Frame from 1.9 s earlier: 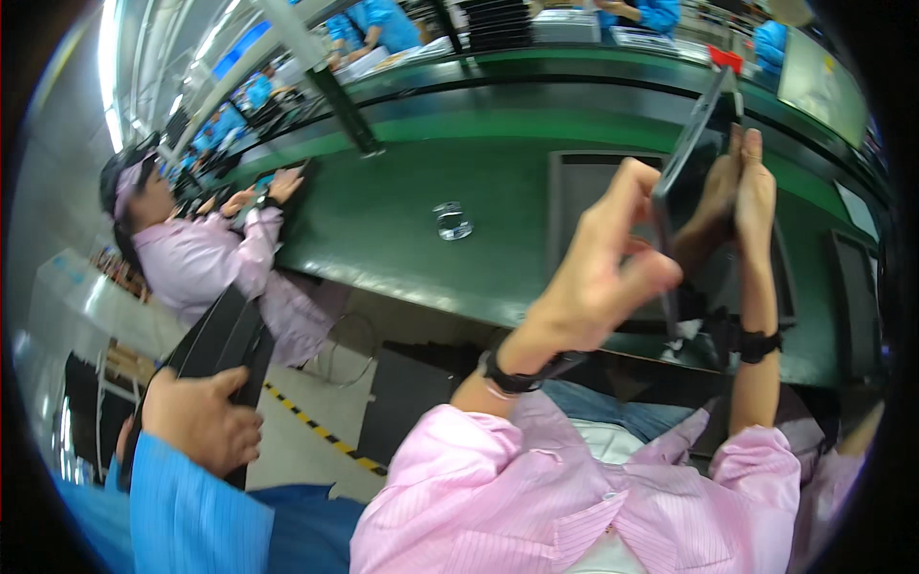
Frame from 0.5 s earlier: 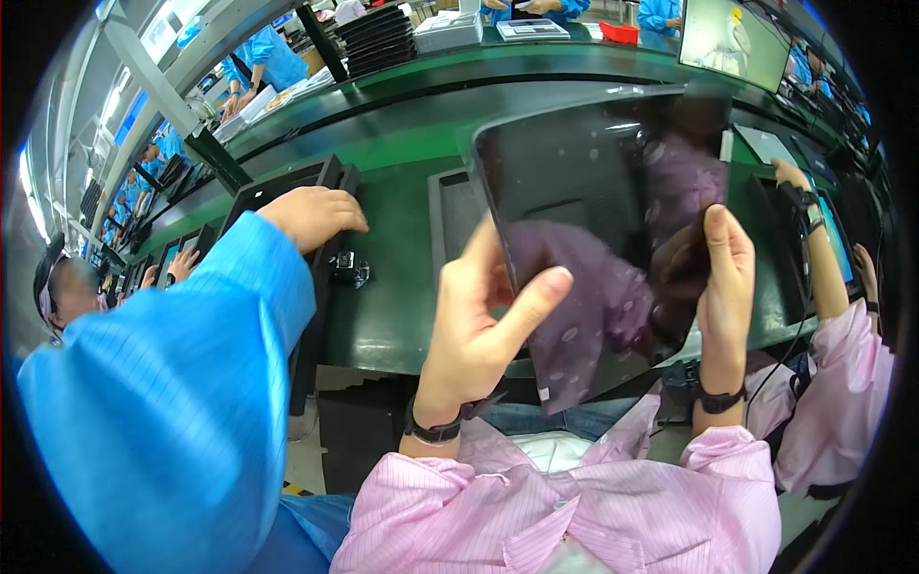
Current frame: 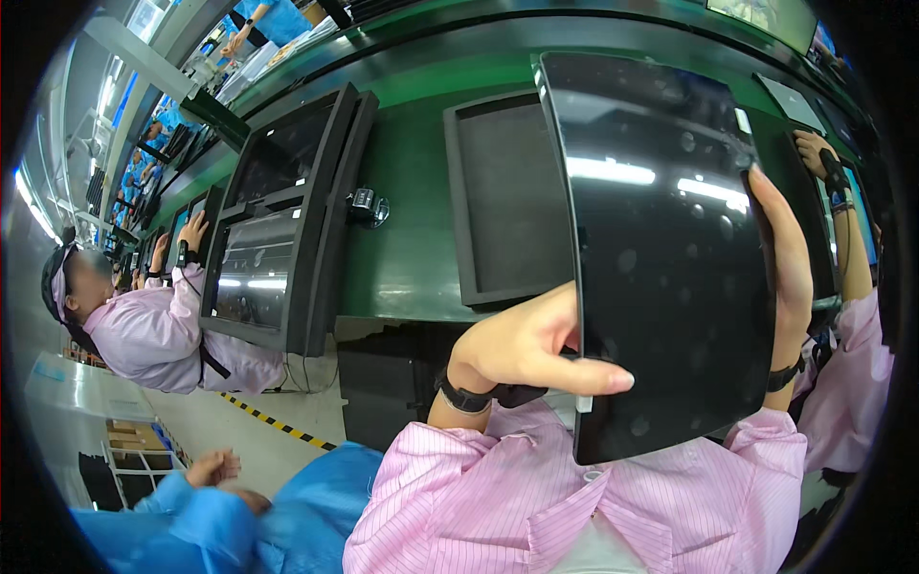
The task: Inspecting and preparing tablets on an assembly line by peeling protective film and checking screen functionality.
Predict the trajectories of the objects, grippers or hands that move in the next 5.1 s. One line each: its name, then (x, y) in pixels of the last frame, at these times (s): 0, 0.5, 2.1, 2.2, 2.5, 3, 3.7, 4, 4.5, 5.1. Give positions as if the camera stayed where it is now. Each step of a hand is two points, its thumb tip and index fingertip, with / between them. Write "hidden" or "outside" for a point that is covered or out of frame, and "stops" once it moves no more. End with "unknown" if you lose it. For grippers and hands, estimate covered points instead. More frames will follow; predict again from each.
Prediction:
black-screened tablet with protective film: (663, 258) (694, 167) (649, 216) (652, 222) (610, 233) (611, 232) (667, 228) (689, 231) (679, 153) (662, 161)
small shiny metal stamp: (369, 207) (369, 207) (369, 207) (369, 207) (369, 207) (369, 207) (369, 207) (369, 207) (395, 212) (402, 231)
left hand: (607, 397)/(643, 308) (561, 172)/(566, 159) (502, 181)/(598, 193) (505, 184)/(600, 198) (447, 257)/(502, 182) (504, 284)/(511, 194) (442, 348)/(425, 221) (357, 216)/(338, 189) (379, 193)/(368, 177) (375, 201)/(396, 205)
right hand: (758, 178)/(734, 166) (789, 250)/(783, 209) (684, 174)/(686, 189) (689, 174)/(678, 185) (697, 185)/(674, 181) (684, 193)/(663, 190) (767, 205)/(745, 172) (781, 199)/(765, 179) (694, 98)/(686, 116) (703, 138)/(701, 116)

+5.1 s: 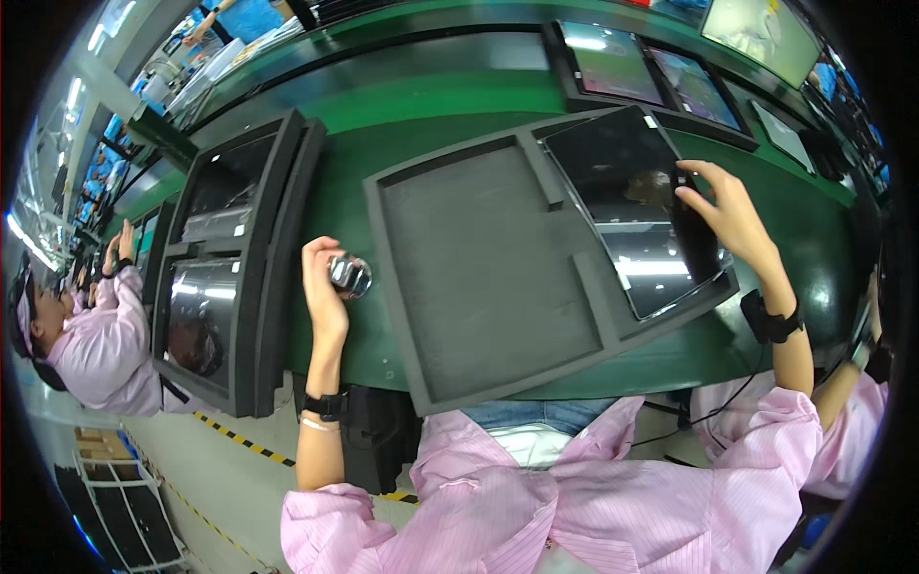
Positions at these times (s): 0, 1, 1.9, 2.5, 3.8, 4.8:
black-screened tablet with protective film: (635, 211) (624, 251) stops
gray tablet with welcome screen: (783, 136) (771, 123) (771, 108) (771, 84) (625, 306) (581, 320)
small shiny metal stamp: (349, 274) (333, 283) stops
left hand: (319, 249)/(341, 252) (294, 273)/(317, 253) unknown
right hand: (684, 192)/(685, 165) (749, 122)/(763, 126) (786, 122)/(788, 119) (815, 203)/(820, 168) (675, 261)/(654, 236) (650, 279)/(627, 260)

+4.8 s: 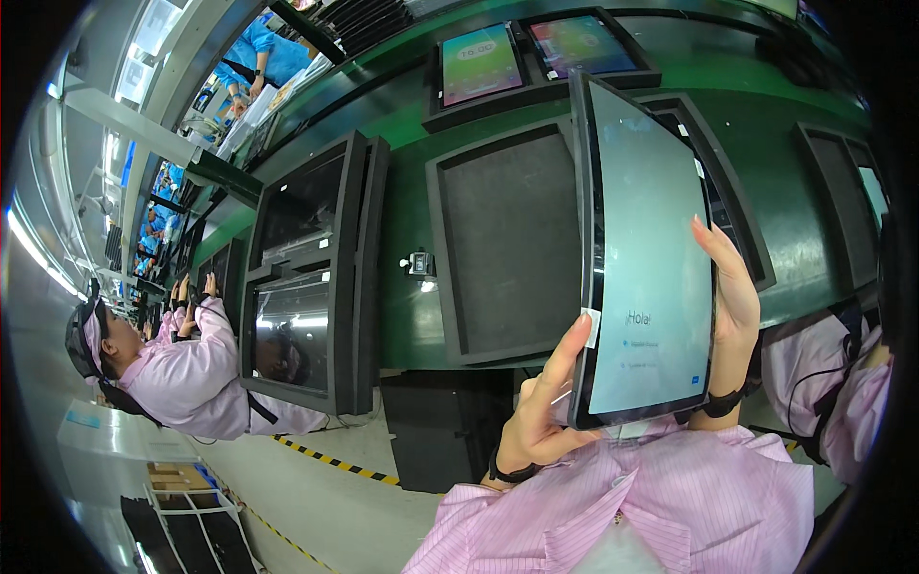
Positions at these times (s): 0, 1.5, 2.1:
left hand: (605, 438)/(565, 322) (613, 455)/(576, 342) (589, 475)/(540, 351)
right hand: (699, 221)/(677, 209) (713, 223)/(699, 208) (721, 231)/(706, 204)

